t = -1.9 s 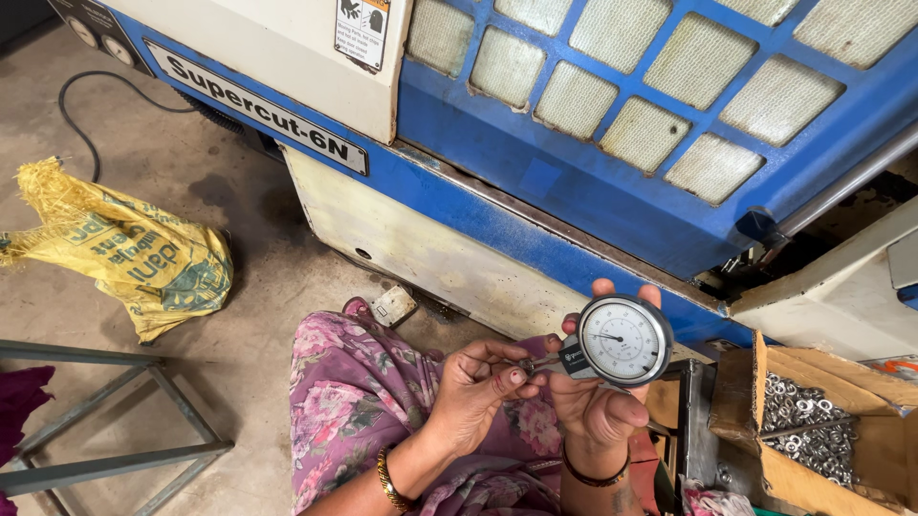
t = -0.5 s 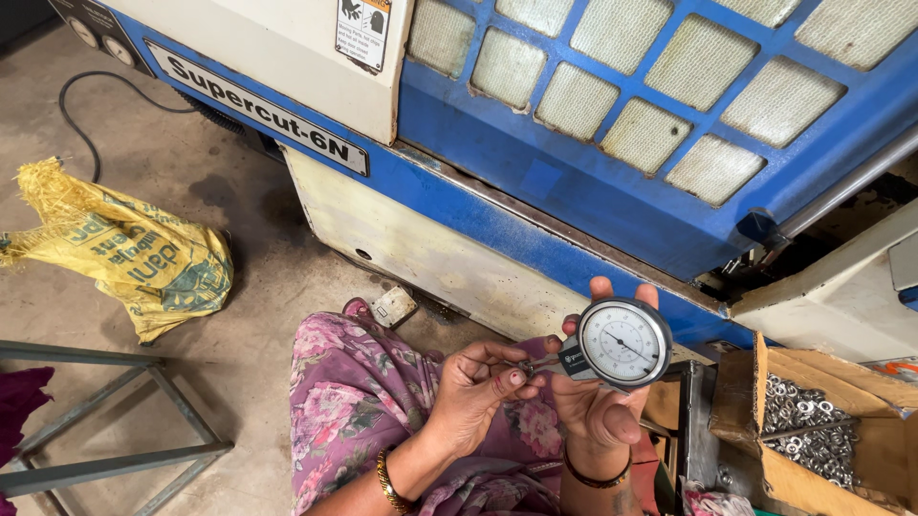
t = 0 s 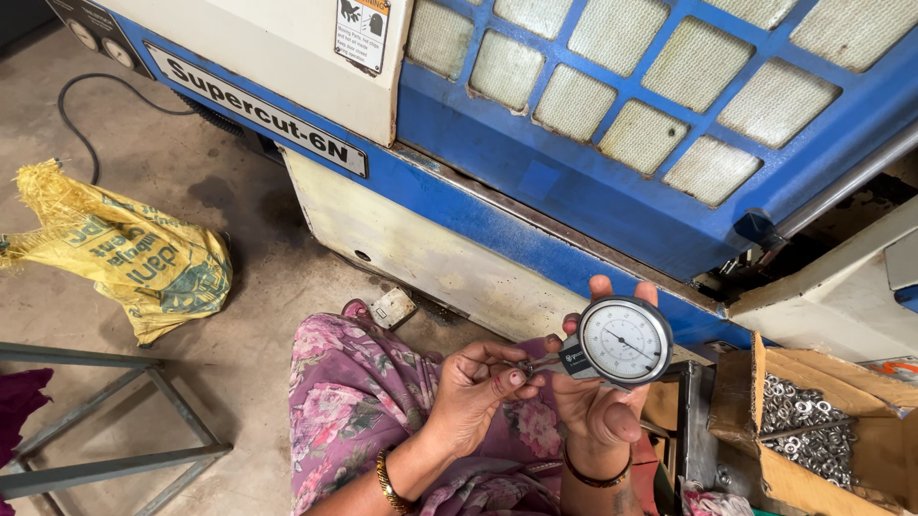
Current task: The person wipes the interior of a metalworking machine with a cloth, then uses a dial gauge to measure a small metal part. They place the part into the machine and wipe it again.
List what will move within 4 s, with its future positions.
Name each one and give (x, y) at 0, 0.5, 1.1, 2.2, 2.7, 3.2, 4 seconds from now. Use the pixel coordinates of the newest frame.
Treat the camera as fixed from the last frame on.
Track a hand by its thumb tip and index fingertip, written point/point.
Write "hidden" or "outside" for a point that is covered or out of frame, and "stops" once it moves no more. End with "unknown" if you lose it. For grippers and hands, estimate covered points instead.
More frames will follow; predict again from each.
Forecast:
right hand: (639, 431)/(643, 286) (640, 429)/(643, 287) (637, 429)/(641, 286) (670, 412)/(635, 277) (677, 405)/(633, 279) (648, 400)/(631, 278) (641, 413)/(630, 288)

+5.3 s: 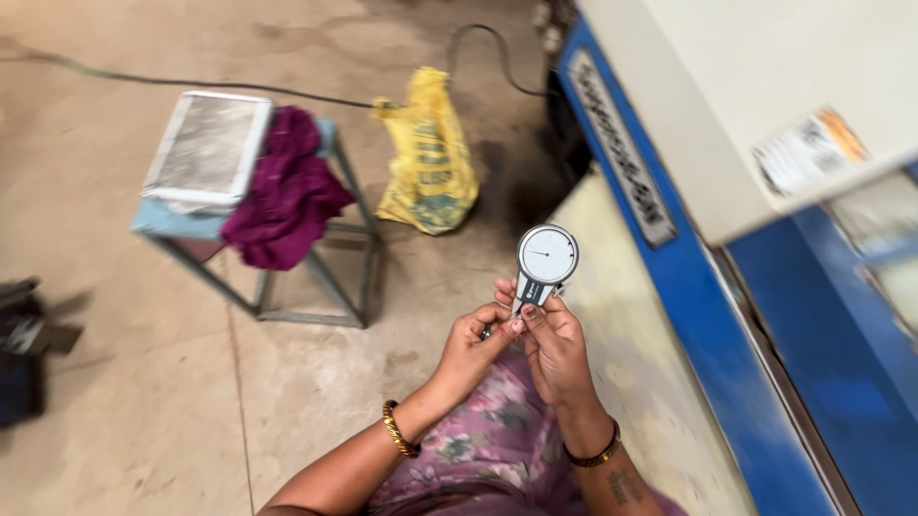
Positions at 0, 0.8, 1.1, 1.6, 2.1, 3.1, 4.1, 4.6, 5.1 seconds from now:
dial gauge: (545, 262) (385, 195) (342, 186) (330, 182) (292, 171) (276, 160) hidden hidden hidden
small metal ring: (485, 334) hidden hidden hidden hidden hidden hidden (588, 233) (808, 423)
silver hinged case: (209, 151) (200, 140) (192, 132) (190, 113) (202, 120) (202, 106) (204, 102) (242, 134) (242, 134)
left hand: (519, 323)/(523, 326) (270, 211)/(213, 171) (255, 202)/(218, 167) (205, 160)/(181, 164) (218, 169)/(201, 170) (231, 171)/(210, 168) (333, 191)/(292, 173) (579, 230)/(598, 214) (793, 420)/(826, 400)
right hand: (530, 306)/(516, 286) (397, 225)/(386, 226) (357, 213)/(347, 214) (342, 204)/(335, 208) (303, 185)/(299, 192) (280, 207)/(288, 172) (456, 251)/(447, 237) (610, 268)/(617, 240) (797, 439)/(834, 421)

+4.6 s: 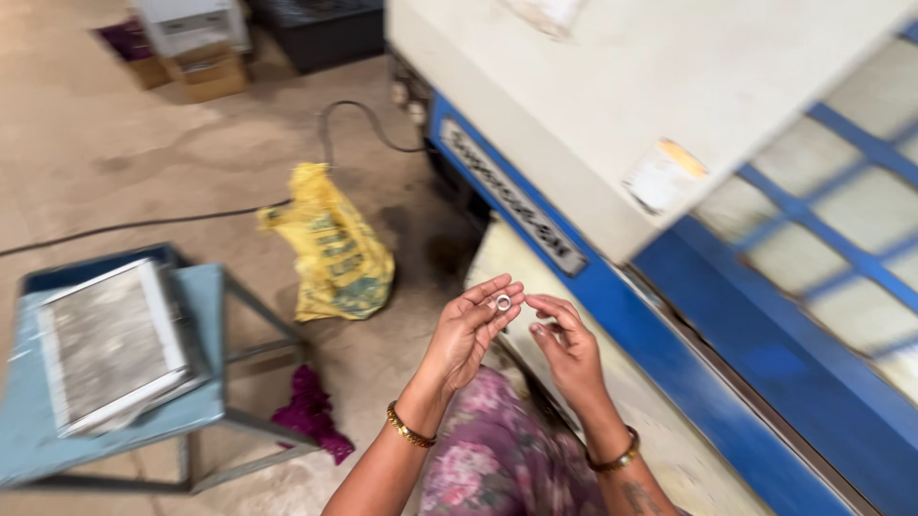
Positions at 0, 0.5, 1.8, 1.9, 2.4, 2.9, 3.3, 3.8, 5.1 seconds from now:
small metal ring: (503, 302) (733, 411) hidden hidden hidden hidden hidden hidden hidden
blue sliding machine door with grid window: (818, 272) (818, 272) (818, 272) (818, 272) (818, 272) (818, 272) (818, 272) (818, 272) outside
left hand: (495, 304)/(506, 281) (722, 412)/(738, 382) outside outside outside outside outside outside outside
right hand: (533, 329)/(530, 303) (732, 429)/(750, 404) outside outside outside outside outside outside outside

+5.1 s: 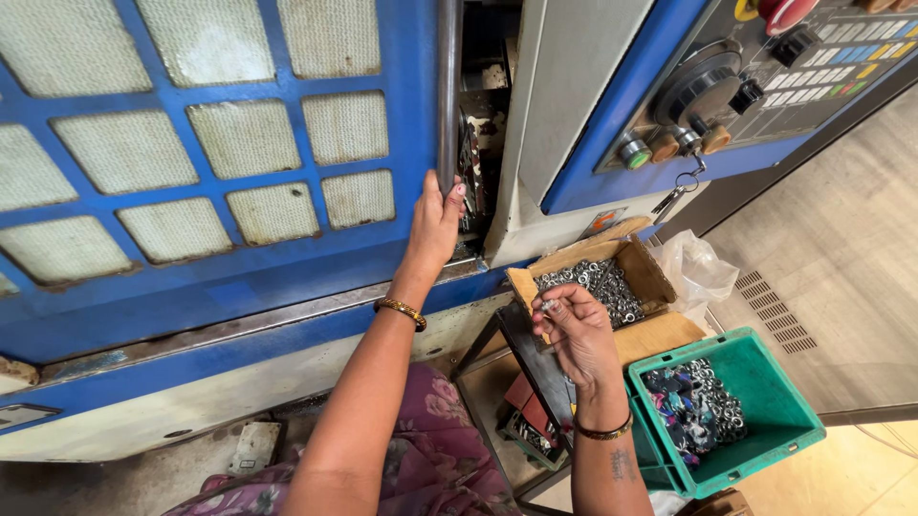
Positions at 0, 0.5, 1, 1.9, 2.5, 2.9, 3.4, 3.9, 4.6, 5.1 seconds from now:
small metal ring: (546, 307) (520, 309) (511, 309) (485, 298) (492, 278) (490, 272) (397, 277) (284, 255) (172, 188) (159, 180)
blue sliding machine door with grid window: (229, 143) (217, 155) (213, 157) (184, 149) (176, 151) (161, 152) outside outside outside outside
left hand: (462, 182)/(451, 178) (463, 186)/(455, 185) (465, 188)/(454, 188) (465, 192)/(437, 178) (462, 181)/(450, 181) (429, 187)/(423, 193) (220, 212)/(218, 218) (63, 239)/(67, 257) outside outside
right hand: (554, 301)/(550, 297) (526, 318)/(528, 297) (514, 319)/(512, 297) (488, 302)/(484, 286) (498, 274)/(488, 270) (494, 277)/(486, 258) (400, 277)/(398, 274) (294, 247)/(287, 248) (171, 185)/(174, 181) (155, 179)/(157, 175)

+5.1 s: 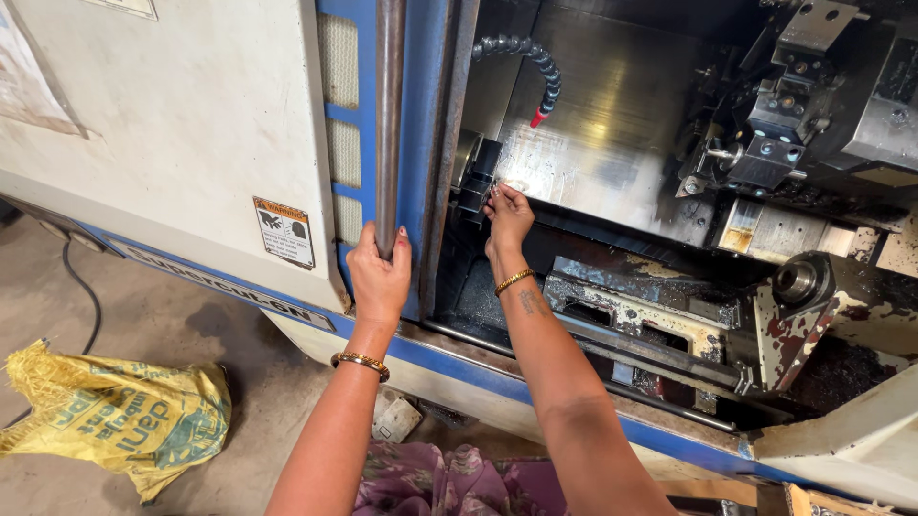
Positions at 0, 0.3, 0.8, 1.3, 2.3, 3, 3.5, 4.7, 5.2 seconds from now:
right hand: (494, 189)/(497, 186) (497, 189)/(500, 188) (503, 198)/(506, 193) (496, 196)/(496, 192) (490, 194)/(490, 190) (483, 211)/(487, 190) (477, 224)/(489, 190) (477, 235)/(488, 192) (477, 236)/(488, 192)

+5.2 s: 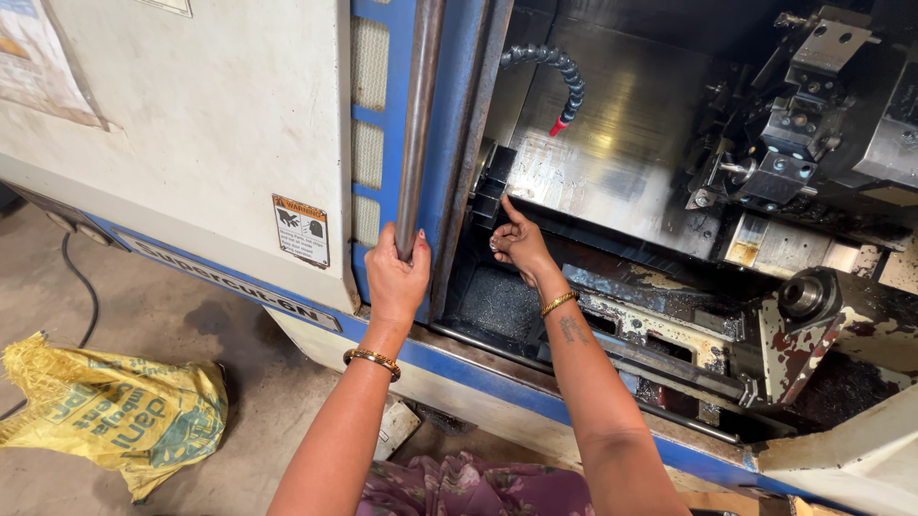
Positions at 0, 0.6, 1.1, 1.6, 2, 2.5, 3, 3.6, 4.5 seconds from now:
small metal ring: hidden hidden (507, 243) (559, 278) hidden hidden hidden outside outside
blue sliding machine door with grid window: (410, 158) (416, 153) (416, 158) (416, 162) (412, 151) (419, 178) (477, 183) (511, 213) (609, 221)
left hand: (422, 231)/(408, 244) (424, 226)/(411, 239) (423, 228)/(411, 238) (424, 225)/(411, 228) (423, 218)/(411, 213) (427, 225)/(417, 237) (505, 247)/(493, 246) (651, 318)/(619, 317) (852, 420)/(819, 380)
right hand: (491, 242)/(504, 198) (491, 246)/(506, 196) (501, 235)/(506, 197) (560, 270)/(557, 251) (708, 376)/(704, 351) outside outside outside outside

